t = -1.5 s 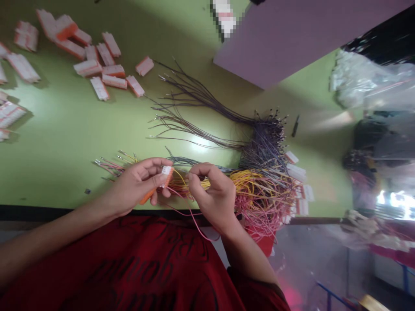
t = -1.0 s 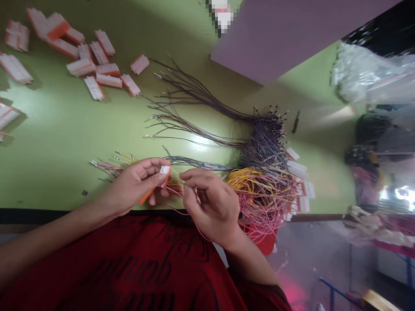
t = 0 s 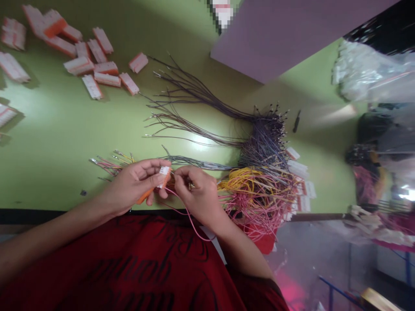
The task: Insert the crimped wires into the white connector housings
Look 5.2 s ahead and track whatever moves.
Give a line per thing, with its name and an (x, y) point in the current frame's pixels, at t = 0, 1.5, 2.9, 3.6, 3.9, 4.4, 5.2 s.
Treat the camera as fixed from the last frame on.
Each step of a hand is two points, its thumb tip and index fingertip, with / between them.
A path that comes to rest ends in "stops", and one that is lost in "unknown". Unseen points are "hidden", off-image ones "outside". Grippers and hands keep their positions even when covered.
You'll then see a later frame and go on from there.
white and orange connector housing: (165, 176) (164, 179) (162, 176) (164, 179) (163, 177) (162, 177) (162, 168)
pink crimped wire: (192, 221) (191, 221) (190, 221) (190, 221) (190, 219) (191, 219) (196, 214)
left hand: (173, 175)/(170, 166) (171, 181)/(171, 169) (170, 175)/(169, 168) (172, 177)/(171, 169) (171, 176)/(169, 168) (169, 175)/(167, 167) (172, 166)/(168, 158)
right hand: (178, 174)/(173, 179) (178, 174)/(176, 178) (173, 174)/(172, 176) (172, 173)/(172, 178) (173, 173)/(172, 176) (173, 173)/(171, 179) (177, 169)/(171, 171)

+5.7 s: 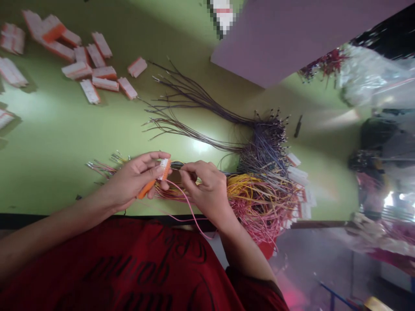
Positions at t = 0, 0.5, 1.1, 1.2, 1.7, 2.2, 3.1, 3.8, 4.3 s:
pink crimped wire: (195, 217) (194, 220) (192, 224) (190, 224) (189, 226) (196, 219) (190, 219) (193, 220) (193, 224)
dark purple crimped wire: hidden hidden hidden hidden hidden (222, 106) (169, 176) (177, 169) (175, 170)
right hand: (185, 169)/(179, 176) (184, 171)/(179, 181) (176, 171)/(172, 181) (175, 172)/(170, 181) (175, 173)/(172, 177) (228, 104)/(225, 109) (167, 185)/(164, 182) (181, 168)/(178, 177) (180, 169)/(181, 183)

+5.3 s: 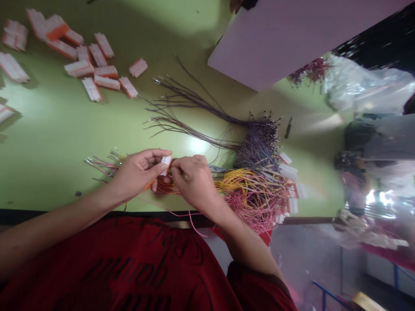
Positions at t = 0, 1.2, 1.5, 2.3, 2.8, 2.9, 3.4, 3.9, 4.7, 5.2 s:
white and orange connector housing: (149, 184) (139, 177) (122, 170) (130, 189) (137, 194) (139, 195) (148, 197) (151, 195) (152, 204) (146, 207)
pink crimped wire: (191, 219) (191, 208) hidden hidden hidden hidden hidden hidden hidden hidden
pink crimped wire: hidden hidden hidden outside (173, 198) (171, 199) (162, 215) (162, 211) (159, 219) (151, 222)
left hand: (174, 166)/(173, 156) (157, 155)/(156, 152) (125, 148)/(121, 148) (128, 196)/(137, 170) (142, 198)/(145, 191) (143, 199)/(144, 204) (151, 200)/(152, 184) (155, 197)/(155, 183) (158, 207)/(156, 193) (155, 210)/(152, 194)
right hand: (175, 167)/(174, 179) (305, 204)/(315, 197) (298, 213)/(294, 209) (129, 309)/(125, 309) (175, 200)/(170, 197) (175, 203)/(169, 199) (168, 217)/(158, 219) (168, 212)/(160, 218) (163, 219)/(155, 222) (156, 217)/(146, 226)

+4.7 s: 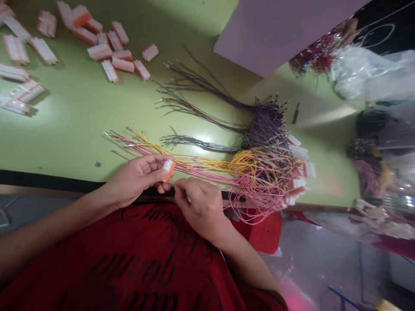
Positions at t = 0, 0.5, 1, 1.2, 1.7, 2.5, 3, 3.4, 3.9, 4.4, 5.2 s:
white and orange connector housing: (168, 170) (162, 174) (159, 168) (160, 172) (154, 177) (164, 156) (169, 155) (176, 150) (179, 152) (179, 156) (180, 159)
pink crimped wire: (175, 186) (167, 188) (166, 181) (165, 186) (186, 206) (180, 177) (190, 181) (199, 184) stops
yellow crimped wire: hidden hidden hidden hidden (190, 165) (168, 167) (169, 194) (192, 156) (196, 152) (188, 153) (188, 157)
left hand: (175, 171)/(171, 163) (171, 174)/(167, 165) (166, 168)/(162, 161) (168, 176)/(164, 167) (159, 179)/(157, 159) (172, 159)/(169, 151) (176, 155)/(171, 149) (186, 150)/(181, 145) (186, 151)/(182, 147) (185, 155)/(184, 150) (188, 159)/(184, 153)
right hand: (179, 185)/(170, 189) (172, 184)/(163, 192) (168, 180)/(164, 189) (170, 186)/(166, 195) (197, 167)/(192, 170) (170, 175)/(170, 164) (165, 181)/(165, 183) (193, 158)/(191, 162) (200, 152)/(193, 155) (191, 153)/(187, 158) (190, 158)/(188, 163)

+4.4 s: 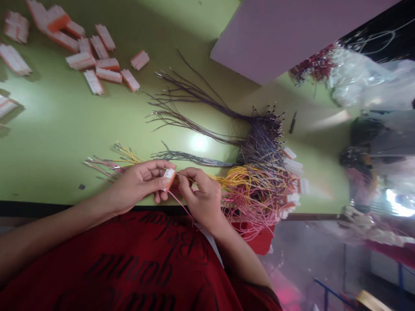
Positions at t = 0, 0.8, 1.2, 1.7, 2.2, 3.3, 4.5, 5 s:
white and orange connector housing: (169, 179) (169, 182) (171, 180) (174, 181) (168, 173) (169, 172) (171, 176) (177, 172)
yellow crimped wire: (178, 175) (178, 178) (197, 187) (199, 188) (182, 174) hidden (185, 162) (191, 161)
gray crimped wire: hidden hidden (193, 157) (196, 158) (179, 170) (177, 169) hidden hidden
left hand: (174, 179)/(174, 170) (177, 185)/(174, 174) (177, 181)/(177, 173) (180, 181)/(175, 157) (177, 173)/(175, 164) (176, 174)/(176, 163) (179, 176)/(179, 167) (184, 175)/(185, 164)
right hand: (181, 175)/(177, 180) (180, 180)/(178, 184) (197, 154)/(193, 158) (199, 156)/(195, 159) (178, 173)/(173, 174) (181, 167)/(175, 176) (181, 170)/(177, 178) (188, 169)/(185, 174)

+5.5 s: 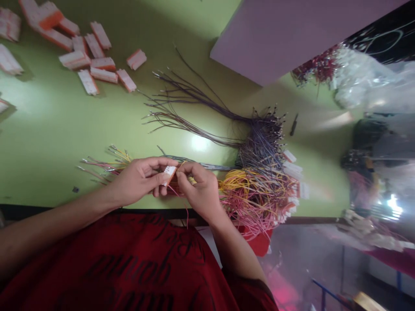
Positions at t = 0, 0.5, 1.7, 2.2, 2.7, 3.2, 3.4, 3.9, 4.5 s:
white and orange connector housing: (169, 175) (167, 170) (164, 157) (165, 158) (166, 158) (167, 162) (166, 161) (168, 161) (165, 158)
pink crimped wire: (187, 214) (189, 214) (189, 204) (191, 205) (191, 208) (191, 210) (191, 208) (191, 212) (191, 203)
left hand: (175, 177)/(177, 166) (174, 171)/(173, 160) (172, 157)/(170, 148) (172, 156)/(171, 148) (172, 159)/(172, 149) (174, 165)/(173, 153) (173, 164)/(171, 152) (175, 163)/(174, 152) (173, 157)/(171, 150)
right hand: (180, 171)/(177, 177) (179, 168)/(175, 174) (183, 158)/(177, 159) (186, 159)/(179, 165) (184, 161)/(178, 170) (176, 162)/(171, 170) (177, 161)/(173, 167) (178, 163)/(175, 168) (239, 110)/(233, 112)

